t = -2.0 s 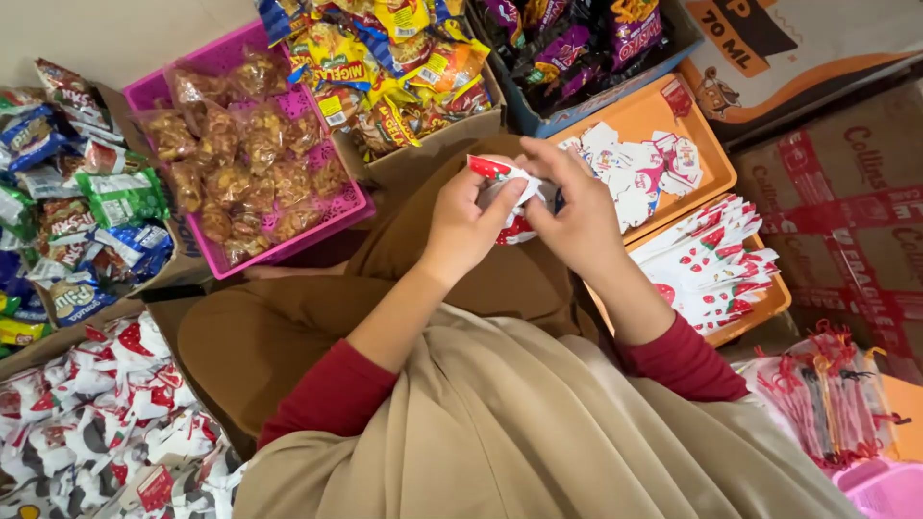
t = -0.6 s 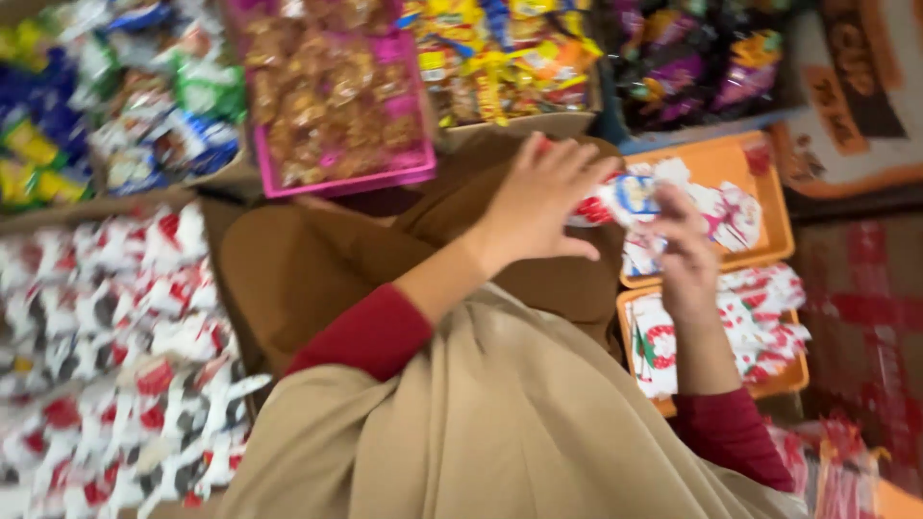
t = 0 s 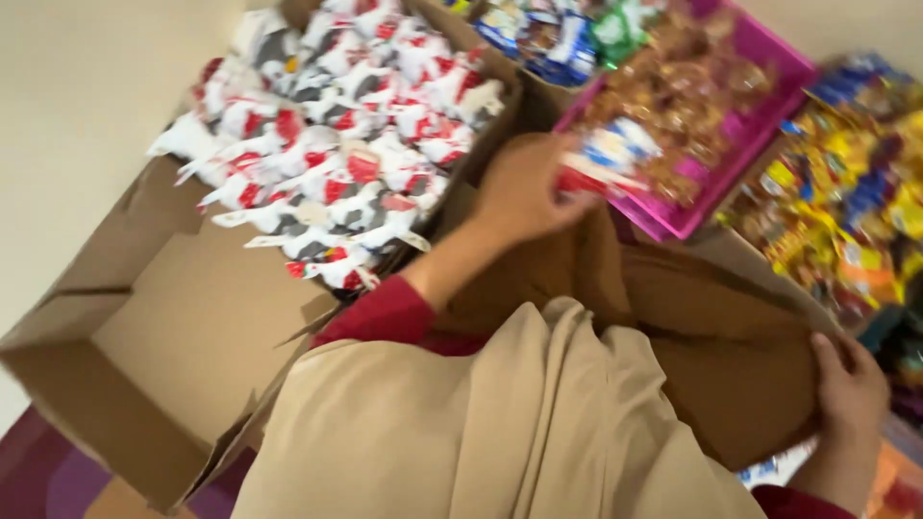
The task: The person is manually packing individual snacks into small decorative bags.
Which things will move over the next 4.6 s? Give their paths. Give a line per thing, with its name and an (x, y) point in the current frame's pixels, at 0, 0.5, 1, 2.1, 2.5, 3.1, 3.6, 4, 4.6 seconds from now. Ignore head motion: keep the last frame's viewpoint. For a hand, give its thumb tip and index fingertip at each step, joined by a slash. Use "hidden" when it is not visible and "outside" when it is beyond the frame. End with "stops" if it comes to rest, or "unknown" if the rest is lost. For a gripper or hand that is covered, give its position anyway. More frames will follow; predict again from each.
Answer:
white strawberry bag with gift tag: (598, 161) (310, 84) (310, 71) (304, 78) stops
white strawberry-print bag: outside outside outside outside outside outside outside outside (750, 377)
left hand: (597, 198)/(584, 142) (319, 82)/(299, 60) (305, 74)/(292, 54) (507, 131)/(512, 121) (598, 167)/(566, 157) (598, 151)/(579, 141) (599, 144)/(580, 131) (644, 195)/(636, 189) (748, 335)/(757, 336)
right hand: (816, 336)/(831, 333) (825, 313)/(837, 323) (847, 322)/(857, 331) (819, 307)/(827, 337) (823, 325)/(826, 337) (736, 502)/(730, 495) outside outside (766, 405)/(843, 406)

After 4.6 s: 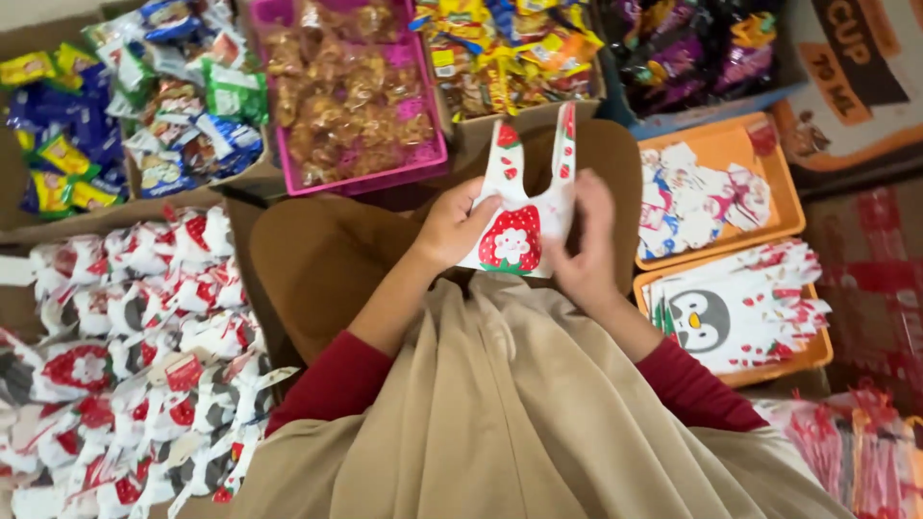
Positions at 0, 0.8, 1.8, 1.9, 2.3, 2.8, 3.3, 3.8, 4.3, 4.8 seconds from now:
white strawberry-print bag: (515, 228) (471, 190) (464, 202) (465, 195) (444, 198) (447, 204) (434, 194) (416, 188) (401, 188) (415, 185)
left hand: (501, 196)/(509, 188) (464, 194)/(457, 183) (485, 203)/(462, 189) (469, 200)/(450, 187) (417, 197)/(421, 163) (463, 214)/(422, 180) (426, 200)/(428, 189) (391, 168)/(388, 165) (393, 168)/(410, 146) (451, 206)/(436, 161)
right hand: (544, 232)/(574, 182) (486, 250)/(475, 241) (475, 195)/(470, 182) (480, 188)/(481, 175) (478, 173)/(485, 167) (483, 178)/(481, 171) (464, 188)/(467, 167) (462, 167)/(474, 160) (435, 193)/(430, 158) (461, 164)/(440, 120)

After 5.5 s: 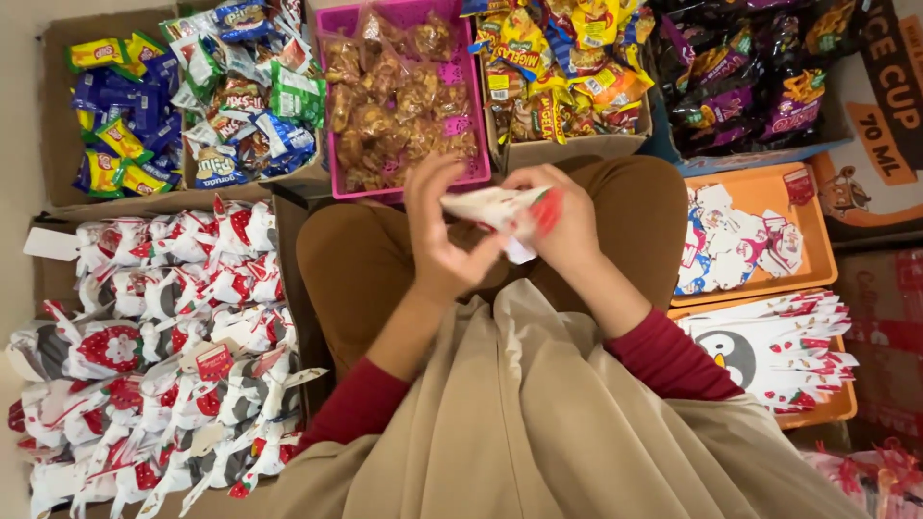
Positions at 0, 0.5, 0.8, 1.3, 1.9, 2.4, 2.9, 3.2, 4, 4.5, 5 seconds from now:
white strawberry-print bag: (505, 216) (497, 222) (491, 213) (490, 206) (489, 191) (492, 195) (397, 232) (343, 223) (294, 208) (304, 231) (304, 255)
brown snack in clear wrapper: (412, 170) (412, 170) (412, 170) (412, 170) (412, 170) (412, 170) (412, 170) (412, 170) (421, 151) (314, 183) (319, 258)
left hand: (514, 234)/(464, 169) (471, 202)/(480, 187) (442, 174)/(435, 164) (466, 190)/(462, 196) (447, 195)/(438, 162) (435, 207)/(419, 191) (372, 251)/(365, 234) (310, 230)/(307, 236) (269, 215)/(258, 219) (280, 237)/(281, 239) (288, 267)/(284, 269)
right hand: (502, 212)/(504, 190) (519, 200)/(513, 184) (526, 184)/(531, 165) (529, 194)/(512, 189) (505, 204)/(498, 202) (526, 185)/(512, 168) (445, 236)/(426, 236) (399, 140)/(394, 143) (423, 143)/(414, 130) (341, 174)/(296, 160) (341, 249)/(310, 241)

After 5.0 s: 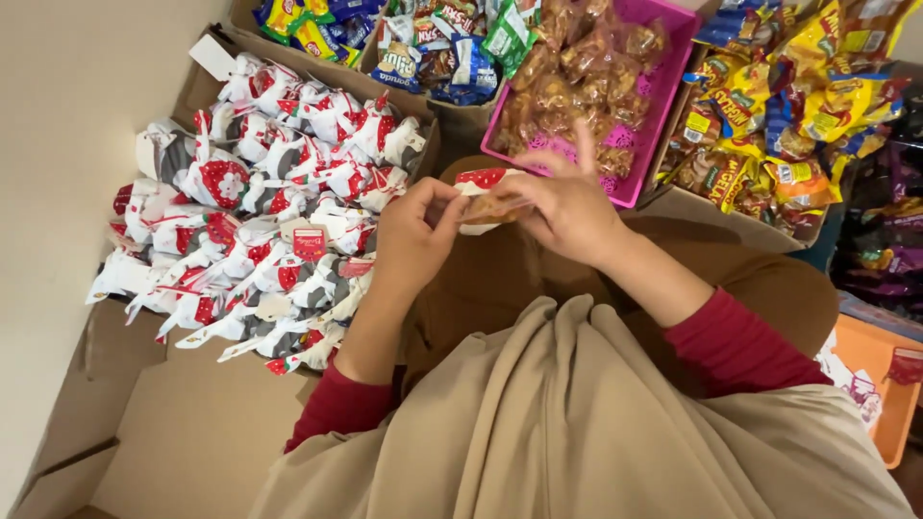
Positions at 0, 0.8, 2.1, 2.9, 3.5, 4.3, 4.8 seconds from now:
white strawberry-print bag: (485, 199) (479, 204) (489, 192) (483, 189) (487, 200) (445, 147) (438, 88)
brown snack in clear wrapper: (490, 208) hidden (489, 189) (485, 188) hidden hidden hidden
green snack packet: (511, 39) (511, 39) (510, 26) (523, 64) (498, 207) (434, 135) (431, 71)
left hand: (465, 202)/(460, 202) (480, 204)/(475, 207) (453, 175)/(453, 182) (446, 169)/(444, 184) (464, 187)/(461, 196) (388, 139)/(395, 148) (354, 44)/(371, 63)
right hand: (510, 209)/(495, 189) (494, 218)/(483, 212) (519, 67)/(512, 40) (534, 66)/(544, 57) (521, 191)/(501, 180) (520, 98)/(514, 42) (458, 65)/(436, 64)

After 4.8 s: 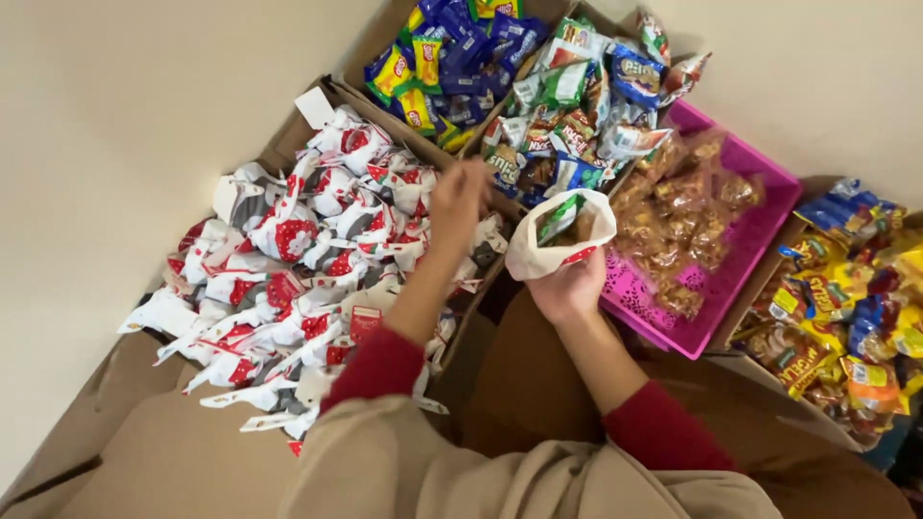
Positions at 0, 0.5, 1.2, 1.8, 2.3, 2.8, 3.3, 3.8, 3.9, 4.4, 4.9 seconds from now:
white strawberry-print bag: (560, 236) (554, 231) (565, 261) (569, 347) (583, 380) (685, 463) outside outside outside outside outside
green snack packet: (558, 219) (546, 212) hidden hidden hidden hidden outside outside outside hidden hidden
small dark blue snack packet: hidden hidden (565, 234) (570, 338) (665, 415) (761, 493) outside outside outside outside outside
left hand: (480, 162)/(489, 179) (451, 113)/(462, 96) (551, 257)/(545, 235) (550, 352)/(546, 337) (535, 341)/(535, 341) (683, 457)/(685, 441) (839, 514)/(803, 516) outside outside outside outside
right hand: (590, 224)/(564, 211) (590, 214)/(556, 198) (601, 241)/(567, 221) (631, 313)/(617, 303) (610, 444)/(606, 436) (656, 493)/(704, 428) outside outside outside outside (765, 512)/(763, 517)

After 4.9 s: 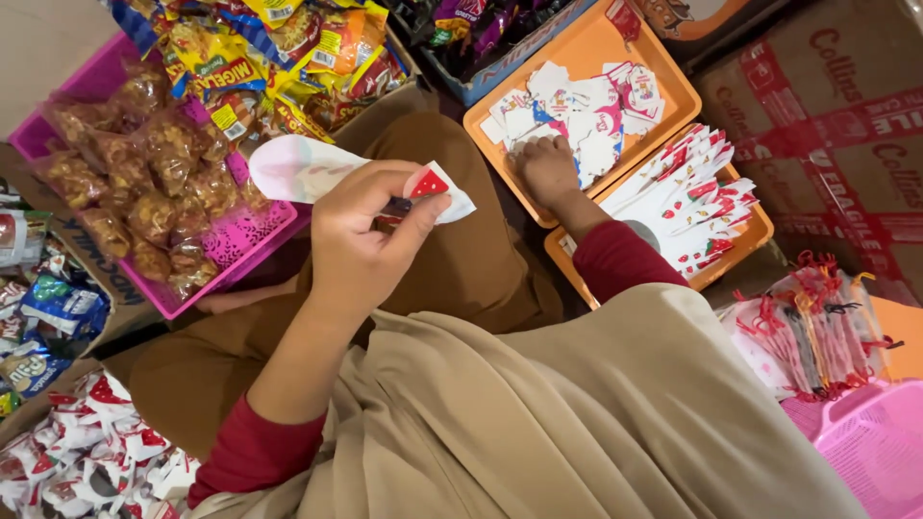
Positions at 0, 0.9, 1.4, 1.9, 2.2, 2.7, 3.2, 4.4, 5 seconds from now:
white strawberry-print bag: (397, 195) (389, 206) (384, 235) (368, 251) (352, 253) (381, 217) (408, 230) (410, 229) (404, 238)
small dark blue snack packet: (395, 209) (388, 222) (391, 245) hidden hidden hidden (403, 232) hidden hidden
small paper gift tag: hidden (535, 133) (521, 149) (438, 214) (443, 235) (470, 200) hidden (441, 185) (441, 203)
left hand: (449, 191)/(430, 192) (440, 196)/(437, 193) (448, 224)/(421, 173) (458, 245)/(428, 192) (437, 242)/(432, 226) (454, 232)/(445, 221) (367, 206)/(362, 164) (397, 210)/(396, 197) (339, 184)/(350, 181)
right hand: (511, 166)/(522, 165) (538, 142)/(540, 143) (534, 160)/(545, 135) (460, 234)/(431, 208) (465, 234)/(452, 234) (462, 235)/(480, 161) (456, 210)/(448, 203) (449, 227)/(430, 172) (472, 256)/(460, 263)

